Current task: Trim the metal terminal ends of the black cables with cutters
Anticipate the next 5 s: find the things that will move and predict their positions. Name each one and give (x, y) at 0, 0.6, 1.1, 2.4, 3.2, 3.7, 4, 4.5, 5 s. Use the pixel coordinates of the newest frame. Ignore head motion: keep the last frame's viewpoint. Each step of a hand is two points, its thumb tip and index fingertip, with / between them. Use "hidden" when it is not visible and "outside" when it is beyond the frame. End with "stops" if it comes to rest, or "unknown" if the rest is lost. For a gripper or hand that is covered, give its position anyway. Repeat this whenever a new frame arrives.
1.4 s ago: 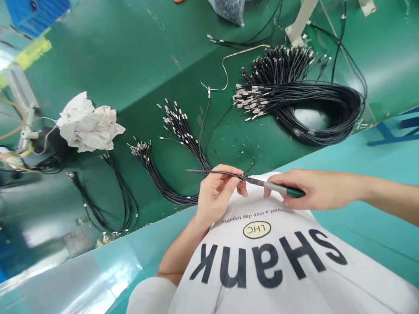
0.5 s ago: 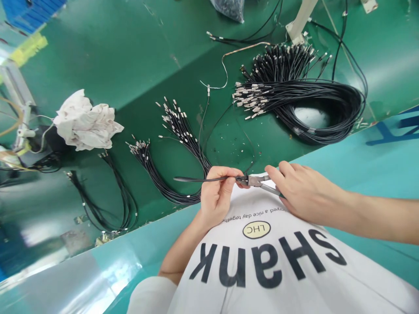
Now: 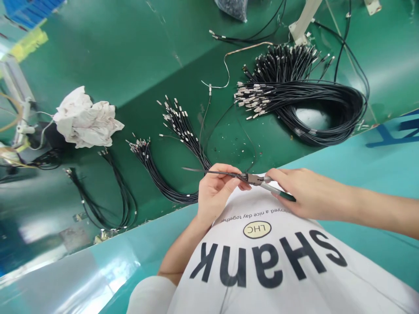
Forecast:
single black cable with metal terminals: (211, 172) (211, 176) (222, 165) (222, 166) (217, 168) (220, 171) (222, 165) (221, 169) (220, 171)
left hand: (239, 178)/(238, 173) (240, 175)/(241, 168) (242, 175)/(243, 171) (238, 175)/(242, 172) (232, 171)/(237, 166) (237, 175)/(241, 170) (236, 174)/(241, 172) (239, 176)/(243, 173) (239, 179)/(244, 175)
right hand: (279, 195)/(272, 189) (283, 180)/(277, 168) (277, 201)/(278, 199) (276, 195)/(278, 193) (280, 181)/(274, 166) (278, 190)/(279, 188) (273, 199)/(274, 194) (276, 189)/(276, 180) (286, 190)/(281, 189)

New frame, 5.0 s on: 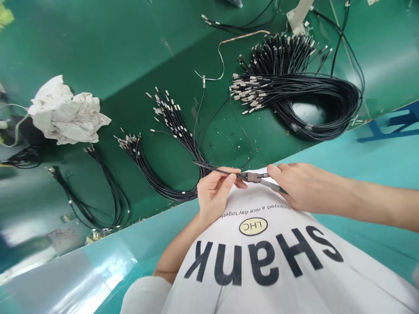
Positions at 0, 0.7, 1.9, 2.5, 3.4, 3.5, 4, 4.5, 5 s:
left hand: (235, 177)/(240, 172) (232, 171)/(236, 167) (226, 170)/(232, 167) (226, 174)/(230, 170) (230, 176)/(233, 175) (230, 176)/(234, 175) (229, 177)/(233, 174) (228, 175)/(232, 171) (229, 173)/(233, 171)
right hand: (283, 186)/(278, 185) (271, 194)/(269, 181) (271, 189)/(271, 173) (272, 186)/(274, 171) (269, 194)/(274, 175) (269, 194)/(274, 175) (270, 194)/(274, 177) (274, 195)/(274, 179) (273, 198)/(276, 189)

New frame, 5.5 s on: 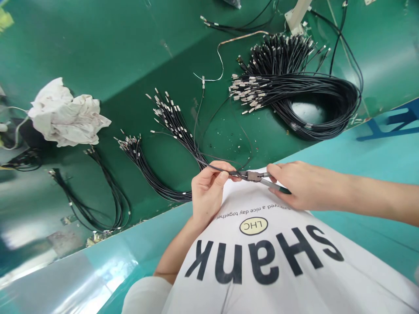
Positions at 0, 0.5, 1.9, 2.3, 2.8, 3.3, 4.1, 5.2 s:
green-handled metal cutters: (263, 179) (263, 178) (266, 176) (266, 176) (265, 177) (265, 178) (264, 177) (254, 174)
left hand: (228, 173)/(233, 171) (231, 175)/(226, 170) (234, 175)/(228, 172) (235, 176)/(230, 172) (238, 177)/(238, 170) (241, 177)/(240, 172) (239, 177)/(240, 172) (239, 169)/(239, 165)
right hand: (274, 189)/(278, 187) (270, 190)/(276, 177) (275, 192)/(276, 175) (276, 186)/(279, 177) (275, 183)/(278, 175) (280, 185)/(282, 180) (282, 181)/(280, 180) (272, 187)/(266, 176)

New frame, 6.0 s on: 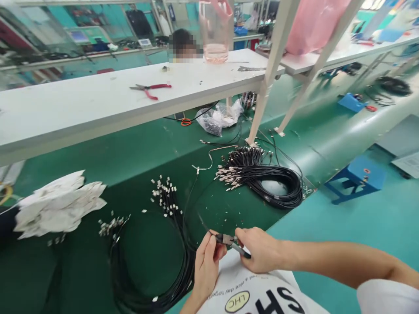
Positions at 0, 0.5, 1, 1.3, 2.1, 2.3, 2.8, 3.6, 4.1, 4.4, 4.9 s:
single black cable with metal terminals: (207, 229) (200, 227) (200, 229) (200, 230) (202, 225) (202, 226) (203, 227) (203, 223) (197, 225) (199, 225) (201, 225)
left hand: (216, 232)/(220, 242) (210, 235)/(217, 240) (208, 236)/(217, 236) (209, 236)/(217, 237) (214, 236)/(219, 234) (214, 236)/(220, 236) (216, 237)/(221, 235) (211, 231)/(219, 234) (206, 232)/(213, 233) stops
right hand: (245, 255)/(240, 246) (243, 248)/(240, 244) (242, 250)/(241, 241) (242, 253)/(241, 244) (248, 246)/(245, 241) (246, 249)/(243, 242) (247, 247)/(244, 241) (243, 245)/(238, 240) (241, 247)/(239, 238) (242, 249)/(240, 241) (244, 256)/(244, 248)

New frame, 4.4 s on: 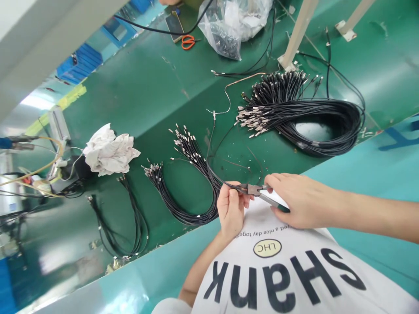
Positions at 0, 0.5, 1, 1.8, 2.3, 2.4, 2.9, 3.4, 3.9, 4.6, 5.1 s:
green-handled metal cutters: (261, 194) (264, 198) (264, 198) (270, 187) (269, 187) (268, 188) (276, 190) (272, 192) (268, 188) (268, 197) (271, 187)
single black cable with metal terminals: (221, 180) (224, 180) (224, 180) (231, 181) (254, 185) (257, 184) (247, 176) (254, 180) (255, 205) (252, 218) (254, 208)
left hand: (233, 188)/(243, 189) (234, 189)/(242, 189) (235, 189)/(245, 190) (243, 194)/(253, 198) (254, 193)/(252, 210) (256, 194)/(251, 212) (242, 192)/(238, 186) (246, 189)/(250, 183) (242, 185)/(244, 187) (240, 191)/(241, 197) (244, 196)/(247, 198)
right hand: (276, 206)/(273, 198) (278, 213)/(279, 205) (279, 213)/(280, 205) (288, 174)/(286, 180) (278, 166)/(287, 173) (277, 167)/(286, 175) (288, 202)/(287, 196) (287, 209)/(285, 204) (282, 198)/(281, 194) (282, 224)/(282, 209) (282, 199)/(276, 190)

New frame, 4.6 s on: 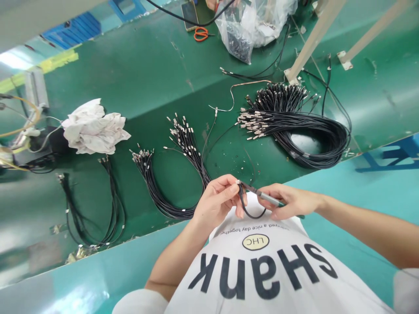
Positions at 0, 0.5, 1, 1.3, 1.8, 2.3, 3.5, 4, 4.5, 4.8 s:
green-handled metal cutters: (262, 195) (266, 186) (264, 186) (263, 186) (265, 180) (266, 182) (260, 199) (256, 200) (252, 195) (250, 186)
single black cable with metal terminals: (246, 211) (250, 202) (251, 200) (250, 200) (251, 207) (246, 211) (234, 222) (233, 221) (228, 216) (233, 200)
left hand: (239, 185)/(238, 191) (242, 190)/(244, 193) (243, 184)/(243, 190) (243, 183)/(240, 189) (240, 182)/(242, 189) (242, 186)/(243, 194) (229, 194)/(236, 200) (226, 194)/(232, 202) (223, 188)/(229, 194) (223, 177)/(228, 183)
right hand: (272, 221)/(273, 208) (274, 199)/(270, 190) (271, 200)/(270, 193) (271, 198)/(270, 194) (274, 185)/(271, 181) (279, 189)/(277, 187) (298, 222)/(279, 217) (290, 220)/(275, 221) (275, 216)/(264, 216) (255, 207)/(259, 197)

